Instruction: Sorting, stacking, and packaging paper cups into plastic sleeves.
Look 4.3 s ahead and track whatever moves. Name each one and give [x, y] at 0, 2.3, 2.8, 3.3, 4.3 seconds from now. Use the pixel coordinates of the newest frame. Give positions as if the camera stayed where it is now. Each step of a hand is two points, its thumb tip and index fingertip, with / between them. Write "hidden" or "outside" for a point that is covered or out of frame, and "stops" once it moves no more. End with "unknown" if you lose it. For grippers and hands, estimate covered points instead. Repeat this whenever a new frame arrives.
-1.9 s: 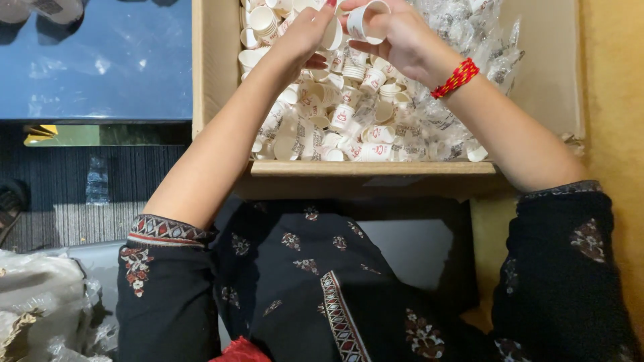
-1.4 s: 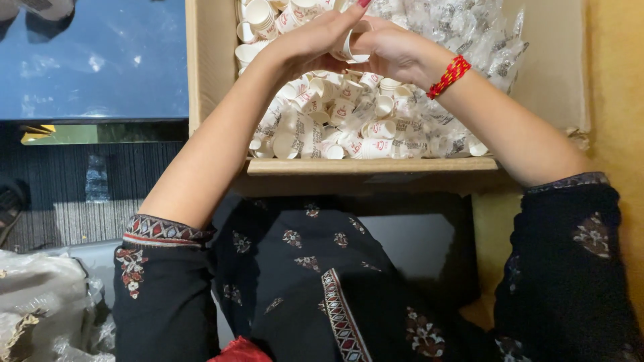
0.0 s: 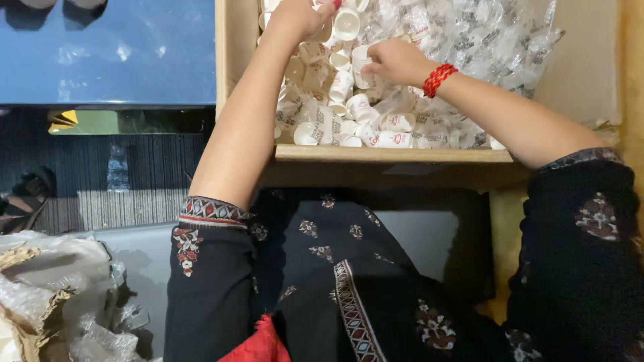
tall stack of white paper cups: [320, 22] hidden [322, 2] [338, 9] [336, 2]
right hand: [363, 68]/[378, 65] [379, 5]/[386, 17] unknown

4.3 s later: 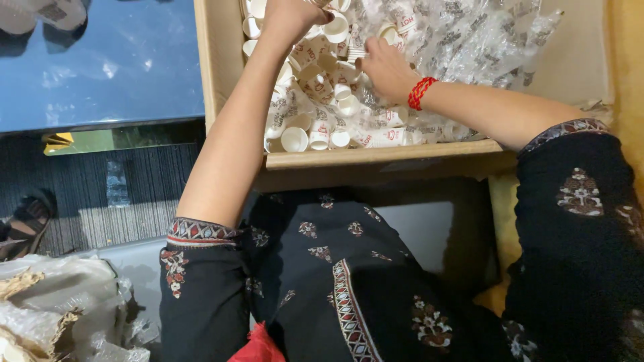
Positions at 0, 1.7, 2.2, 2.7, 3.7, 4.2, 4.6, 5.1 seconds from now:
tall stack of white paper cups: [320, 3] hidden outside outside [104, 48] [77, 36] [64, 41] [64, 41]
clear printed plastic sleeve: hidden hidden hidden hidden hidden [282, 54] [272, 89] [241, 192]
left hand: [331, 18]/[313, 10] outside [310, 15]/[290, 3] outside [61, 15]/outside [84, 10]/[14, 4] [59, 61]/[24, 52] [155, 80]/[156, 14]
right hand: [375, 78]/[373, 70] [377, 51]/[366, 32] unknown

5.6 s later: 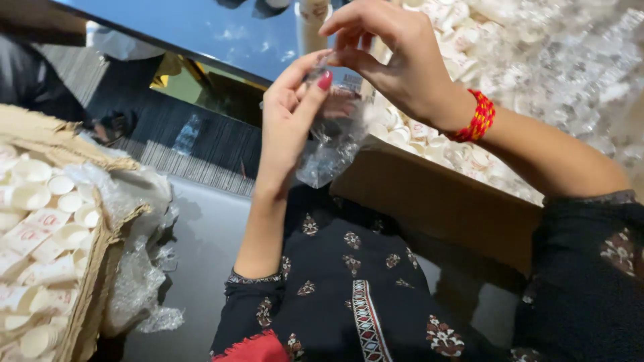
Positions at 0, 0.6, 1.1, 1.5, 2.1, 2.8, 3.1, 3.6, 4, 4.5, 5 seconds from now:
tall stack of white paper cups: [314, 25] [314, 25] [314, 25] [314, 25] [300, 57] [289, 164] [292, 215] [275, 203] [287, 198] [273, 202] [301, 225]
clear printed plastic sleeve: [332, 126] [288, 172] [340, 143] [336, 65] [298, 48] [288, 164] [287, 212] [272, 199] [287, 198] [270, 201] [300, 226]
left hand: [324, 79]/[332, 50] [294, 112]/[301, 101] [274, 116]/[287, 99] [265, 20]/[276, 28] [287, 71]/[282, 66] [266, 95]/[254, 98] [269, 131]/[246, 127] [288, 201]/[241, 148] [306, 189]/[279, 179] [289, 186]/[273, 179] [296, 195]/[276, 189]
right hand: [339, 61]/[335, 37] [309, 107]/[312, 103] [308, 82]/[308, 83] outside/[326, 0] [320, 64]/[320, 62] [290, 82]/[276, 96] [281, 128]/[264, 144] [269, 167]/[273, 177] [292, 92]/[290, 107] [296, 188]/[262, 180] [290, 192]/[286, 183]

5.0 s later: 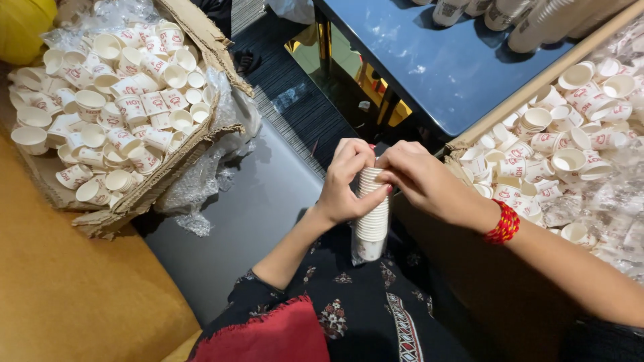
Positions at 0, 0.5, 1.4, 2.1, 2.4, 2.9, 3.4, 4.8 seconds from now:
tall stack of white paper cups: [372, 213] [396, 228] [395, 192] [382, 188] [356, 163] [373, 152] [373, 174] [375, 150]
clear printed plastic sleeve: [372, 213] [396, 228] [397, 195] [383, 191] [356, 163] [373, 152] [373, 174] [375, 153]
left hand: [386, 185]/[372, 169] [375, 177]/[375, 180] [357, 146]/[377, 137] [356, 168]/[371, 125] [362, 168]/[333, 99] [380, 171]/[368, 122] [386, 185]/[377, 124] [397, 157]/[382, 105]
right hand: [384, 180]/[386, 171] [386, 167]/[386, 165] [391, 188]/[372, 154] [394, 180]/[370, 146] [393, 151]/[383, 112] [398, 148]/[401, 144] [394, 150]/[394, 150] [422, 106]/[402, 118]

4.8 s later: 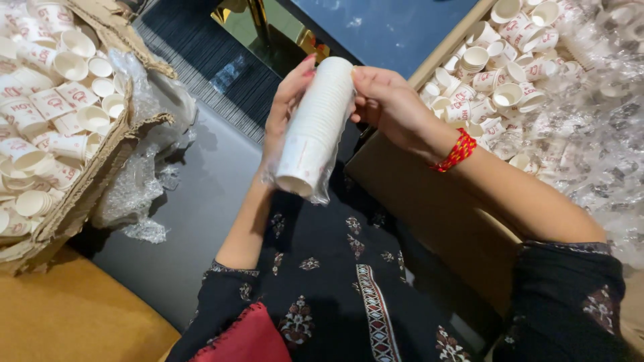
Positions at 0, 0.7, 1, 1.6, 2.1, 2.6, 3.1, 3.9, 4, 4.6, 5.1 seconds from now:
tall stack of white paper cups: [315, 126] outside outside outside stops
clear printed plastic sleeve: [315, 129] outside outside outside stops
crumpled clear plastic scrap: hidden hidden hidden hidden hidden hidden hidden hidden [483, 103] [376, 38] [376, 38]
left hand: [339, 129]/[311, 74] [392, 3]/outside outside [423, 20]/outside [467, 156]/[493, 129] [463, 151]/[485, 128] [455, 151]/[488, 122] [433, 161]/[442, 153] [437, 159]/[443, 152] [435, 154]/[445, 138] [436, 155]/[443, 146]
right hand: [355, 70]/[337, 86] [366, 62]/[366, 41] [358, 69]/[357, 49] [497, 40]/[503, 25] [481, 131]/[488, 122] [519, 93]/[528, 78] [490, 114]/[488, 107] [492, 122]/[489, 123] [500, 93]/[492, 92] [466, 150]/[461, 122] [436, 155]/[446, 131]

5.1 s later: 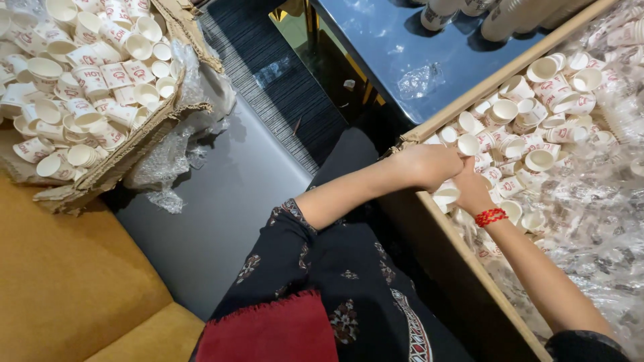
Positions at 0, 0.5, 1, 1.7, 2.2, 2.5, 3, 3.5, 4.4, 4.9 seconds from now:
short stack of white paper cups: hidden [451, 192] [449, 192] [490, 206] [522, 200] [504, 197] [526, 218] [566, 229] [532, 191] [522, 195]
few nested red-printed paper cups: hidden hidden hidden [540, 188] [571, 194] [543, 181] [578, 197] [586, 198] [599, 200] [550, 203]
left hand: [433, 182]/[442, 175] [436, 183]/[447, 169] [427, 174]/[441, 162] [245, 195]/[247, 177] unknown
right hand: [437, 183]/[451, 162] [444, 203]/[454, 175] [441, 214]/[436, 200] [463, 225]/[477, 195] [490, 210]/[506, 193] [479, 210]/[490, 193] [483, 227]/[503, 207] [519, 224]/[555, 203] [574, 213]/[598, 191] [525, 224]/[524, 203]

